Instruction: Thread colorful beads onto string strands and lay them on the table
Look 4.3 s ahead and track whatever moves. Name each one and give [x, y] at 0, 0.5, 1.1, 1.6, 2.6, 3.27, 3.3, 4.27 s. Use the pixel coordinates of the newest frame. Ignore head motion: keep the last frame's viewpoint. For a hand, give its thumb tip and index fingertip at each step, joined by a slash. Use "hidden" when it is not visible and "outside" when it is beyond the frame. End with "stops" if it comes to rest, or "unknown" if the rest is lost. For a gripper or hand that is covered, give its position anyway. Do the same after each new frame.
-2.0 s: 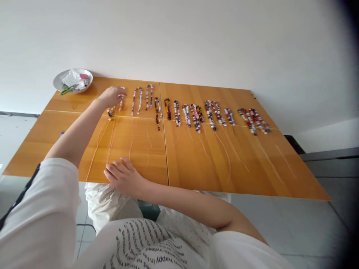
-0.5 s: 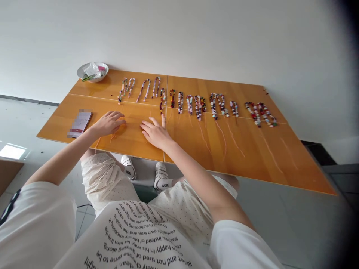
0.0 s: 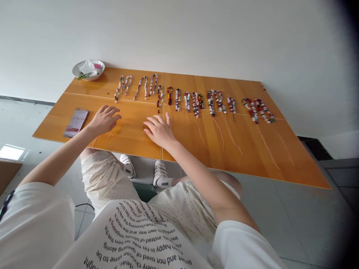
left hand: [117, 120]/[122, 118] [123, 133]/[130, 128] [117, 139]/[120, 138] [123, 146]/[128, 137] [120, 152]/[123, 146] [119, 153]/[123, 147] [118, 153]/[123, 146] [120, 153]/[124, 151]
right hand: [145, 129]/[143, 124] [135, 139]/[133, 129] [141, 147]/[135, 144] [146, 142]/[137, 136] [137, 154]/[133, 143] [136, 155]/[132, 148] [135, 156]/[133, 147] [133, 154]/[131, 155]

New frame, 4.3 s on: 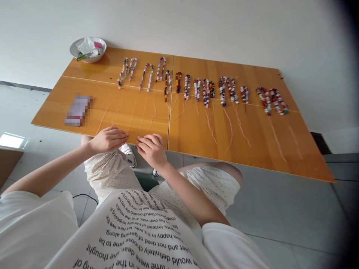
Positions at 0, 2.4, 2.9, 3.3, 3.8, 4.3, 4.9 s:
pink, white and dark beaded strand: [147, 75] [172, 117] [174, 110] [178, 106] stops

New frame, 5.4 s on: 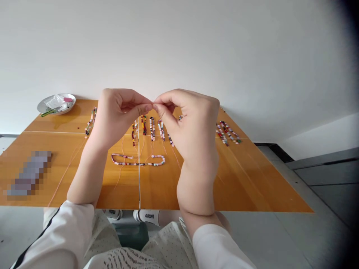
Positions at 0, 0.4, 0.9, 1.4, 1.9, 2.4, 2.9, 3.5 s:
pink, white and dark beaded strand: [139, 164] [137, 164] [137, 164] [137, 164] [137, 164] [136, 166] [132, 166] [131, 165]
left hand: [155, 108]/[153, 108] [150, 108]/[153, 112] [146, 110]/[149, 117] [148, 110]/[151, 118] [150, 106]/[148, 112] [145, 108]/[147, 113] [131, 106]/[133, 110] [126, 104]/[129, 109]
right hand: [159, 103]/[155, 115] [156, 106]/[152, 116] [154, 110]/[153, 120] [153, 108]/[152, 117] [147, 99]/[150, 102] [182, 98]/[181, 109] [146, 169]/[146, 166] [151, 165]/[151, 168]

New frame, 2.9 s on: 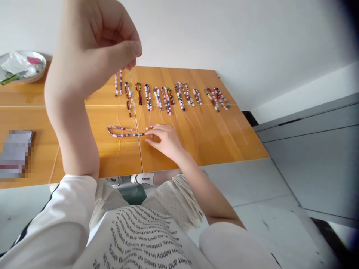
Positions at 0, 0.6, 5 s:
pink, white and dark beaded strand: [134, 135] [133, 134] [155, 170]
left hand: [133, 47]/[137, 55] [127, 44]/[131, 54] [59, 46]/[58, 58]
right hand: [145, 139]/[145, 137] [151, 135]/[151, 137] [301, 62]/[297, 69]

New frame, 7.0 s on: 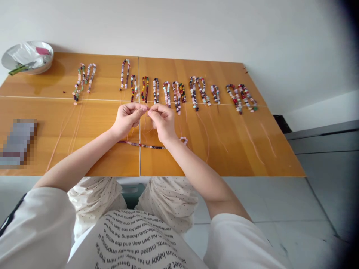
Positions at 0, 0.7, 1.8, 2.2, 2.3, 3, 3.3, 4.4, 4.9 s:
right hand: [147, 111]/[151, 118] [142, 109]/[143, 116] [143, 109]/[145, 113] [153, 104]/[152, 109] [152, 106]/[150, 110] [147, 109]/[148, 116] [146, 108]/[149, 116] [145, 107]/[146, 111] [152, 106]/[149, 109]

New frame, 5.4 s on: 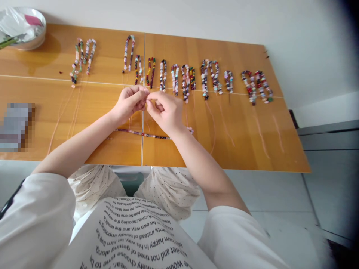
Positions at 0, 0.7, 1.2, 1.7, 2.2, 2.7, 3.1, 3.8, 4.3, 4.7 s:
pink, white and dark beaded strand: [151, 135] [152, 135] [151, 135] [152, 135] [152, 136] [152, 135] [151, 136] [152, 135] [145, 136] [148, 144]
left hand: [152, 88]/[146, 96] [153, 87]/[146, 93] [153, 89]/[149, 93] [151, 84]/[148, 89] [150, 84]/[150, 93] [144, 81]/[150, 97] [156, 93]/[152, 98] [150, 86]/[147, 93] [153, 74]/[147, 82] [162, 44]/[150, 61]
right hand: [148, 100]/[146, 105] [149, 95]/[149, 96] [150, 93]/[151, 98] [156, 88]/[156, 95] [153, 89]/[158, 96] [154, 92]/[161, 99] [153, 90]/[161, 99] [155, 88]/[159, 98] [157, 85]/[157, 87] [177, 69]/[177, 73]

